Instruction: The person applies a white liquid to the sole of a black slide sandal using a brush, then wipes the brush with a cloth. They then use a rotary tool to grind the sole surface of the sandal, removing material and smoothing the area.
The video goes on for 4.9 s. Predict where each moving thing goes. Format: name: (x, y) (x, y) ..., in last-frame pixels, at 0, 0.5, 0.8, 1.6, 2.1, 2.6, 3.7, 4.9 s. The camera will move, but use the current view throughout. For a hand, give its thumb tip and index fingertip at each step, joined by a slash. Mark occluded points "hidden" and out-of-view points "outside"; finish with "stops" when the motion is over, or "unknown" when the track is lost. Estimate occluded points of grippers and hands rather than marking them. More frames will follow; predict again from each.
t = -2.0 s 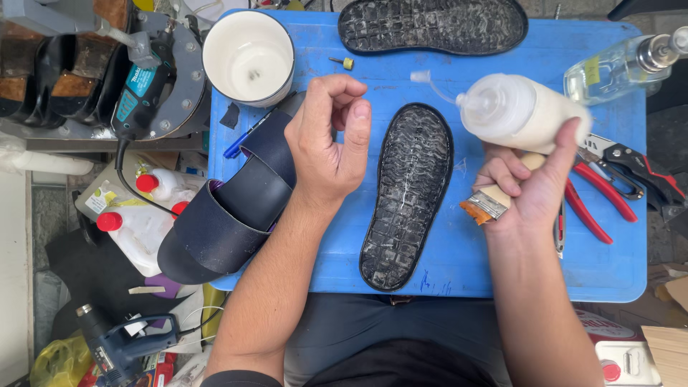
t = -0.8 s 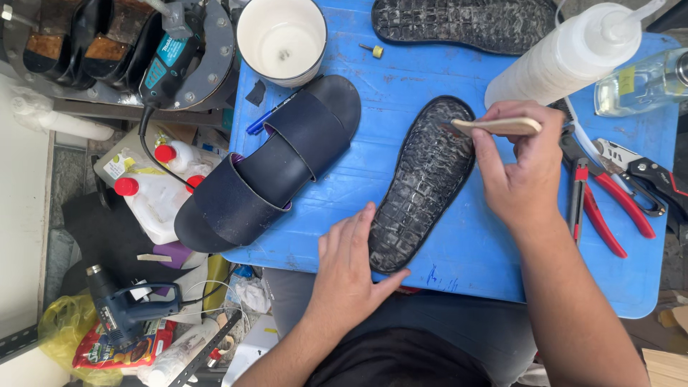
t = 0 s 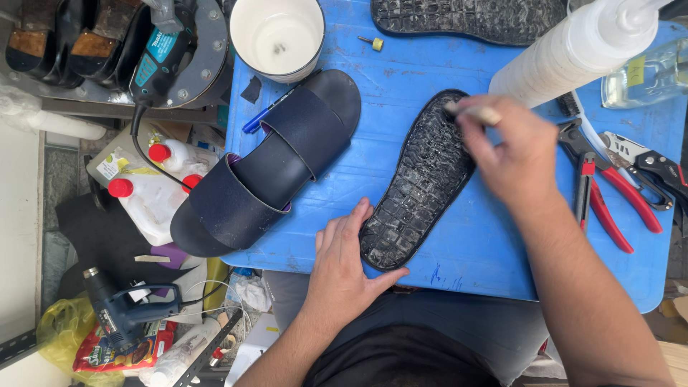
wooden-handled paintbrush: (473, 112) (480, 114) (475, 194) (480, 135) (495, 148) (430, 207) (402, 250) (470, 188)
right hand: (461, 115)/(464, 111) (471, 112)/(471, 113) (486, 201)/(466, 193) (487, 139)/(475, 136) (498, 154)/(486, 146) (426, 220)/(421, 198) (404, 261)/(397, 239) (459, 187)/(460, 182)

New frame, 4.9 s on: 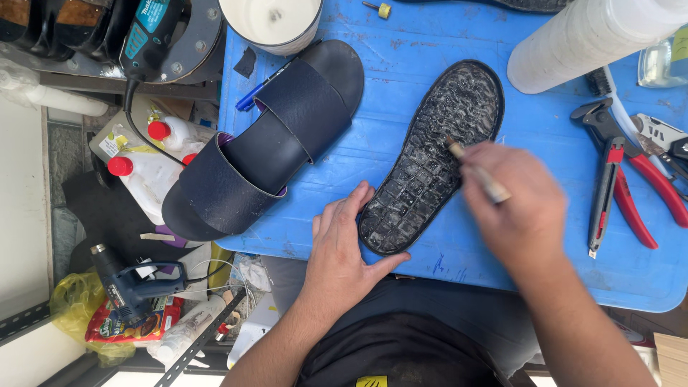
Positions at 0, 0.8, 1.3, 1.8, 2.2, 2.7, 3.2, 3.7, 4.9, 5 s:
wooden-handled paintbrush: (478, 172) (566, 158) (526, 167) (516, 167) (513, 167) (517, 167) (528, 149) (493, 148) (500, 131) (510, 120)
black rubber shoe sole: (433, 157) (446, 154) (440, 58) outside outside outside outside stops
crumpled white cloth: hidden hidden hidden hidden hidden hidden hidden hidden (389, 303) (437, 205)
left hand: (404, 261)/(362, 182) (422, 229)/(373, 153) (380, 170)/(313, 84) (490, 10)/outside (501, 1)/outside (493, 14)/outside (443, 58)/outside (44, 252)/(34, 253) (338, 309)/(329, 261) (379, 199)/(365, 188)
right hand: (466, 170)/(467, 165) (584, 151)/(590, 133) (534, 161)/(543, 136) (514, 163)/(526, 139) (510, 164)/(519, 140) (515, 165)/(525, 141) (536, 145)/(541, 129) (489, 147)/(500, 143) (517, 138)/(508, 127) (523, 127)/(511, 119)

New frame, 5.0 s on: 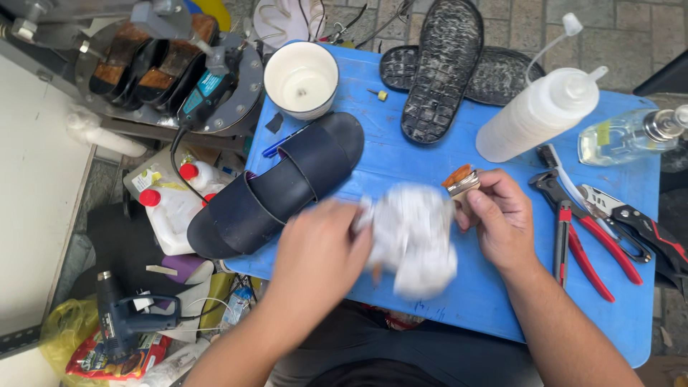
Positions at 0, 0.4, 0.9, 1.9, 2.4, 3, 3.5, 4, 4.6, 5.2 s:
wooden-handled paintbrush: (467, 188) (455, 183) (465, 177) (459, 188) (464, 185) (456, 195) (459, 199) stops
crumpled white cloth: (409, 239) (409, 185) (439, 188) (428, 188) (400, 151) (424, 184) (429, 186) (399, 149) (418, 204) (420, 209)
left hand: (367, 229)/(357, 222) (408, 169)/(396, 171) (440, 165)/(444, 147) (438, 173)/(435, 164) (383, 132)/(389, 136) (428, 167)/(431, 132) (442, 180)/(442, 146) (397, 134)/(396, 126) (445, 177)/(442, 167) (437, 179)/(433, 173)
right hand: (475, 194)/(468, 188) (460, 189)/(458, 180) (464, 187)/(458, 176) (453, 196)/(451, 182) (472, 193)/(462, 181) (454, 200)/(451, 189) (451, 200)/(452, 189) (457, 204)/(457, 194) (455, 207)/(454, 182) (445, 211)/(441, 173)

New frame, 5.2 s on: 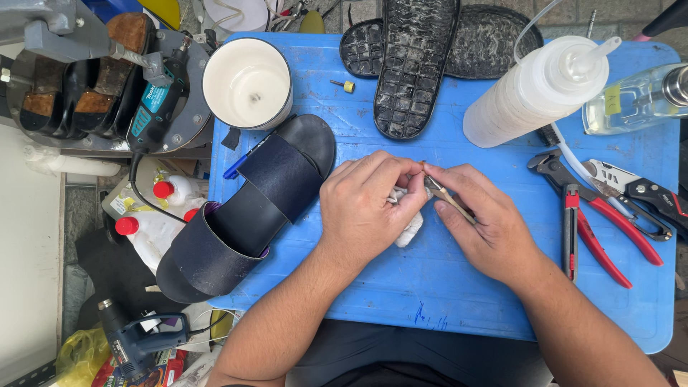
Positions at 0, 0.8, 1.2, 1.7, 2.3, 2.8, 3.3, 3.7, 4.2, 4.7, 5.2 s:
wooden-handled paintbrush: (447, 197) (445, 196) (454, 197) outside (681, 64) (679, 63) (683, 57) (687, 54) (686, 57) (684, 59) outside
crumpled white cloth: (406, 216) (396, 216) (397, 209) (386, 235) (387, 215) stops
left hand: (422, 177)/(416, 172) (410, 182)/(401, 175) (410, 174)/(408, 167) (418, 205)/(408, 202) (407, 210)/(409, 192) (407, 211)/(409, 193) (404, 212)/(408, 191) (405, 210)/(409, 190) (407, 216)/(410, 194) stops
right hand: (436, 208)/(427, 166) (444, 211)/(432, 173) (457, 213)/(447, 182) outside (631, 67)/(655, 37) (621, 72)/(641, 49) (626, 63)/(648, 43) (628, 62)/(650, 43) (625, 68)/(652, 48) (623, 69)/(647, 48) (629, 67)/(653, 50)

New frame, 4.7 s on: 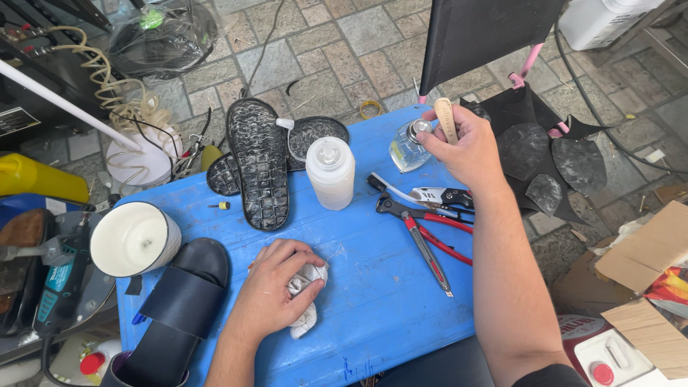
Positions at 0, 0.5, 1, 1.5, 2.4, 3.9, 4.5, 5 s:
wooden-handled paintbrush: (446, 121) (448, 119) (449, 118) (449, 117) (489, 101) stops
right hand: (418, 136)/(425, 121) (420, 134)/(428, 121) (420, 131)/(428, 118) (421, 131)/(429, 118) (510, 91)/(503, 78) (492, 94)/(512, 74) (493, 93)/(512, 74) (497, 91)/(515, 83)

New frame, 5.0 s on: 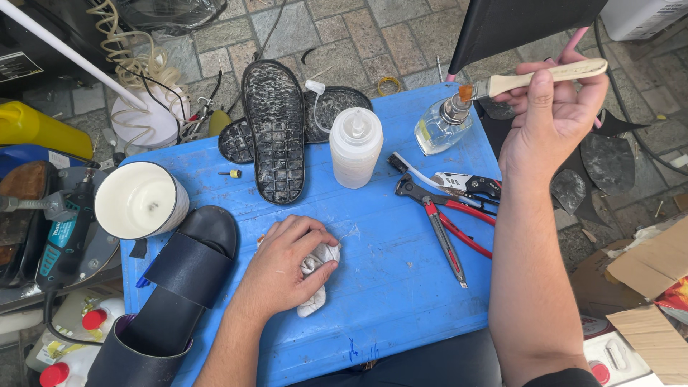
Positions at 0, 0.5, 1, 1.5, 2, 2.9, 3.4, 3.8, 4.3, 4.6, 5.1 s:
wooden-handled paintbrush: (529, 81) (526, 91) (531, 94) (535, 109) (370, 212) (381, 198) (397, 187) (383, 200) (437, 189) (562, 98) (535, 99)
crumpled white cloth: (317, 272) (317, 270) (313, 266) (314, 252) (322, 231) (330, 235) (310, 211) (328, 226) (312, 223) (307, 238) (314, 236)
left hand: (334, 268)/(332, 247) (334, 269)/(332, 248) (326, 270)/(313, 226) (305, 227)/(298, 222) (296, 198)/(290, 201) (336, 224)/(328, 204) (298, 199)/(286, 179) (335, 225)/(322, 198) (312, 219)/(292, 202) (309, 224)/(292, 209) (318, 225)/(302, 204)
right hand: (545, 73)/(565, 64) (549, 74)/(559, 69) (549, 74)/(566, 70) (596, 95)/(566, 100) (376, 209)/(378, 190) (386, 189)/(387, 186) (415, 179)/(415, 172) (386, 192)/(387, 193) (455, 173)/(452, 167) (571, 93)/(577, 94) (546, 95)/(554, 87)

